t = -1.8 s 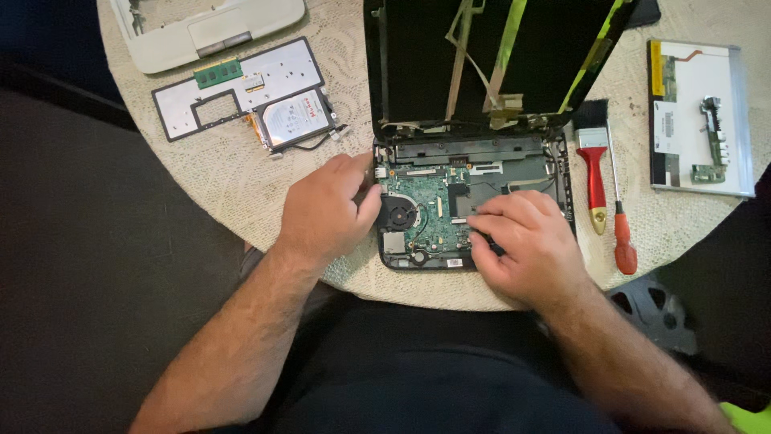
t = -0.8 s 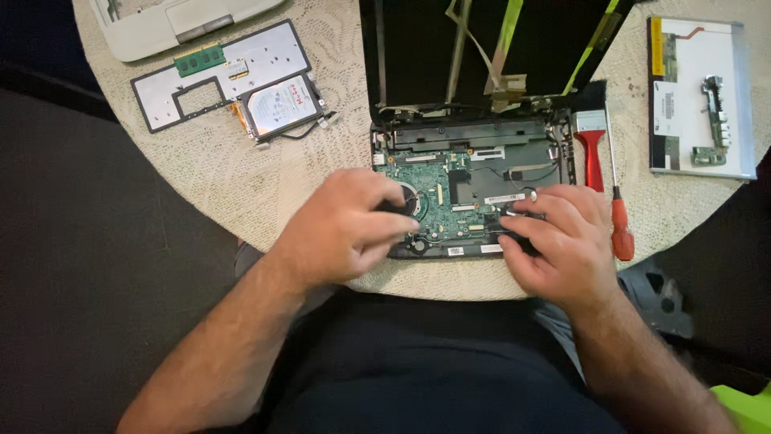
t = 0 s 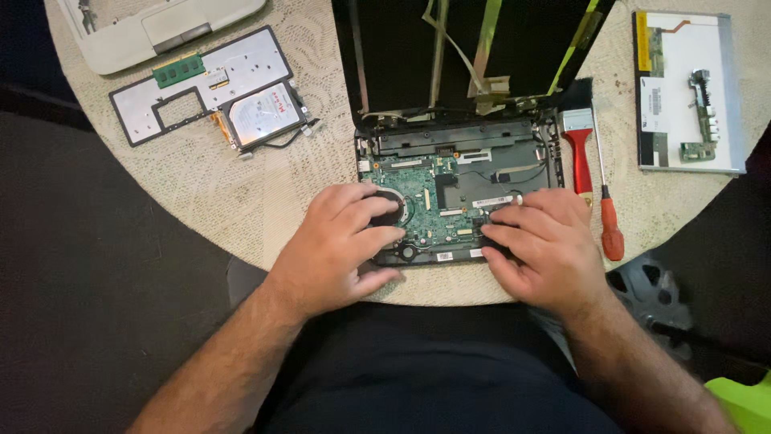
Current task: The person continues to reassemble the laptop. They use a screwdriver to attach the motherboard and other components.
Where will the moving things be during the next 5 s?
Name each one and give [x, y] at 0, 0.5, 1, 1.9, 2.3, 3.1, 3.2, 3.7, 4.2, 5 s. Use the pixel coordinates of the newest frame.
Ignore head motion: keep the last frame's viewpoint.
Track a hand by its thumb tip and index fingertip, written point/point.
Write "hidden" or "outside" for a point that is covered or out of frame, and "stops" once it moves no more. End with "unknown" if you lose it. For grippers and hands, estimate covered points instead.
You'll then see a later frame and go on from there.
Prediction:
orange-handled screwdriver: [605, 187] [605, 187] [605, 187] [696, 188] [584, 291] [515, 274] [522, 267] [526, 271] [524, 273] [631, 248]
left hand: [398, 274]/[399, 235] [405, 275]/[430, 227] [405, 278]/[419, 235] [398, 274]/[399, 235] [392, 279]/[388, 222] [372, 265]/[371, 263] [358, 263]/[366, 265] [131, 139]/[128, 132] [140, 124]/[146, 141] [456, 144]/[456, 153]
right hand: [479, 244]/[483, 234] [481, 246]/[482, 236] [618, 227]/[626, 213] [712, 237]/[698, 224] [635, 341]/[625, 333] [563, 298]/[566, 278] [571, 290]/[570, 272] [577, 291]/[574, 271] [576, 291]/[575, 274] [696, 295]/[746, 274]

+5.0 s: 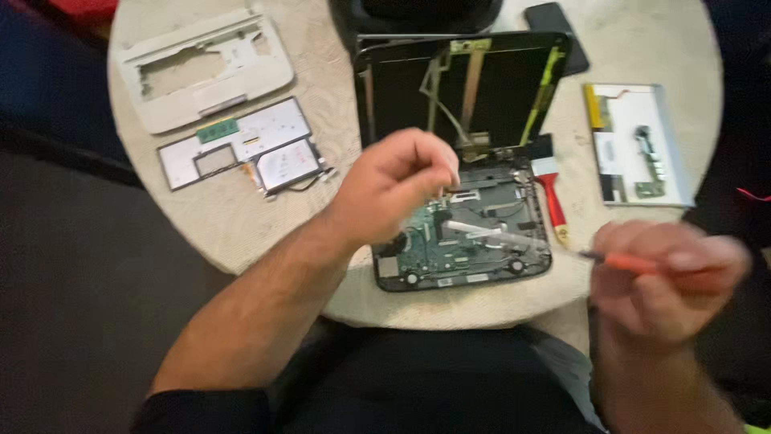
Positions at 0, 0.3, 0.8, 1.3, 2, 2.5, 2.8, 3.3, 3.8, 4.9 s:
orange-handled screwdriver: [590, 254] [614, 175] [599, 170] [595, 179] [625, 211] [636, 273] [546, 256] [533, 250] [510, 241] [507, 227]
tiny screw: hidden [450, 152] [436, 157] [436, 162] [441, 171] hidden hidden hidden hidden hidden
left hand: [447, 176]/[448, 182] [431, 153]/[429, 155] [433, 159]/[432, 158] [432, 160]/[432, 162] [438, 172]/[442, 170] [449, 213]/[451, 201] [431, 244]/[441, 238] [427, 242]/[432, 237] [426, 239]/[427, 238] [439, 247]/[444, 238]
right hand: [645, 288]/[676, 266] [710, 203]/[666, 181] [679, 181]/[645, 179] [681, 195]/[642, 187] [702, 285]/[656, 205] [690, 289]/[666, 267] [558, 259]/[579, 255] [537, 254]/[559, 245] [528, 250]/[567, 219] [564, 233]/[557, 197]

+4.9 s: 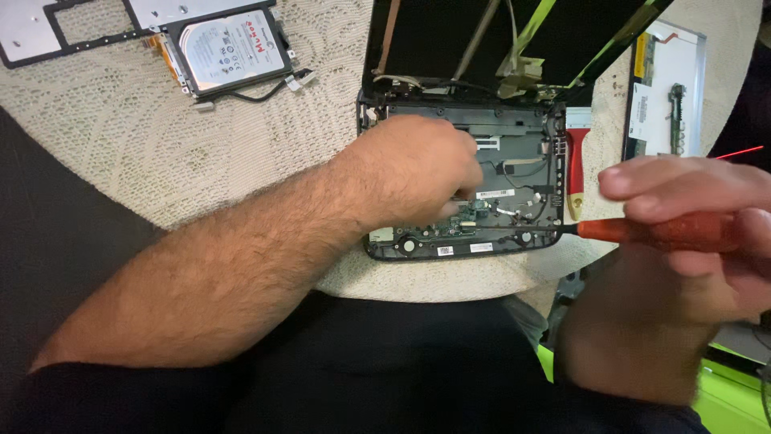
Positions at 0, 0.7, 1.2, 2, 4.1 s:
orange-handled screwdriver: [596, 229] [594, 239] [587, 229] [587, 227] [545, 236]
left hand: [451, 211]/[455, 199] [437, 205]/[445, 194] [441, 213]/[446, 198] [440, 203]/[441, 196] outside
right hand: [688, 257]/[706, 209] [673, 314]/[721, 235] [645, 251]/[699, 220] [615, 245]/[707, 186] [594, 234]/[594, 230]

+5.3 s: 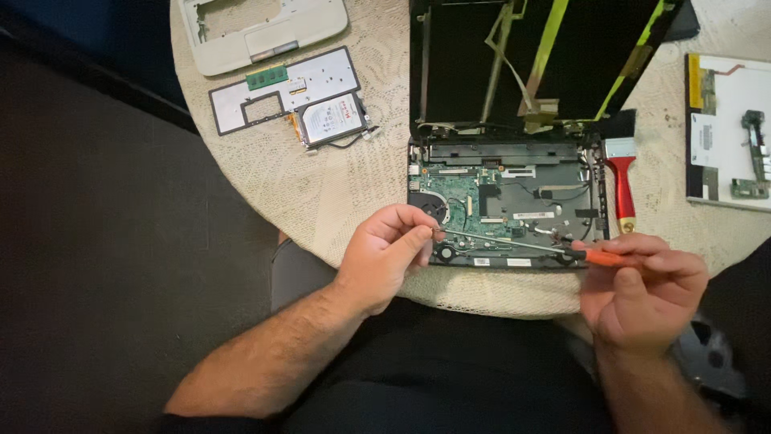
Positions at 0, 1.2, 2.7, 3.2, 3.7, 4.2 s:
orange-handled screwdriver: [573, 253] [577, 265] [527, 227] [525, 228] [526, 231] [519, 235]
left hand: [429, 231]/[433, 229] [429, 245]/[427, 239] [422, 267]/[414, 244] stops
right hand: [619, 265]/[653, 267] [641, 285]/[665, 270] [560, 238]/[617, 205] [557, 236]/[616, 210] [560, 243]/[616, 214] [547, 245]/[606, 223]

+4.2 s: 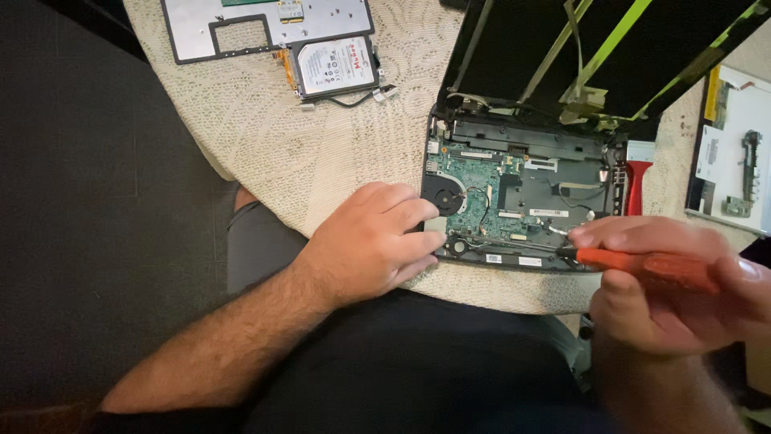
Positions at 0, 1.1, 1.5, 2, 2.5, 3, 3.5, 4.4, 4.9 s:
orange-handled screwdriver: [585, 256] [634, 279] [630, 284] [624, 288] [619, 292] [606, 282] [576, 272] [562, 269] [529, 251]
left hand: [435, 260]/[432, 239] [465, 240]/[460, 243] [465, 244]/[453, 246] [462, 243]/[454, 247] [463, 247]/[454, 251] [451, 257]/[461, 217] [429, 229]/[440, 221] [430, 229]/[438, 238] [449, 237]/[493, 226]
right hand: [609, 267]/[731, 270] [673, 300]/[677, 266] [671, 302]/[673, 270] [659, 308]/[668, 278] [638, 302]/[658, 280] [628, 304]/[645, 268] [598, 281]/[722, 293] [580, 283]/[689, 287] [550, 263]/[602, 245]

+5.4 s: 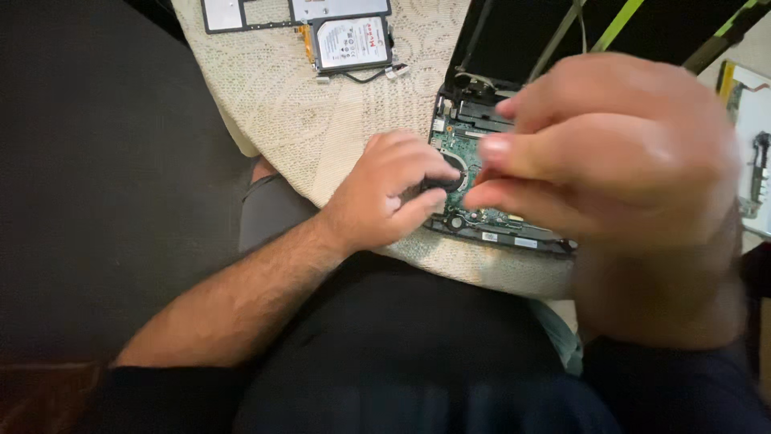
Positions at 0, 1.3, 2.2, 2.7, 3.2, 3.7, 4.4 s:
orange-handled screwdriver: [488, 176] hidden [503, 179] [504, 186] [506, 194] [509, 188] [501, 174]
left hand: [446, 193]/[455, 179] [469, 200]/[442, 211] [481, 214]/[469, 203] [470, 201]/[480, 202] [481, 218]/[478, 201] [474, 206]/[467, 201] [464, 199]/[463, 205]
right hand: [472, 207]/[499, 166] [552, 196]/[487, 207] [487, 181]/[524, 167] [485, 223]/[468, 194] [521, 251]/[511, 184] [487, 217]/[519, 165] [492, 195]/[516, 159]

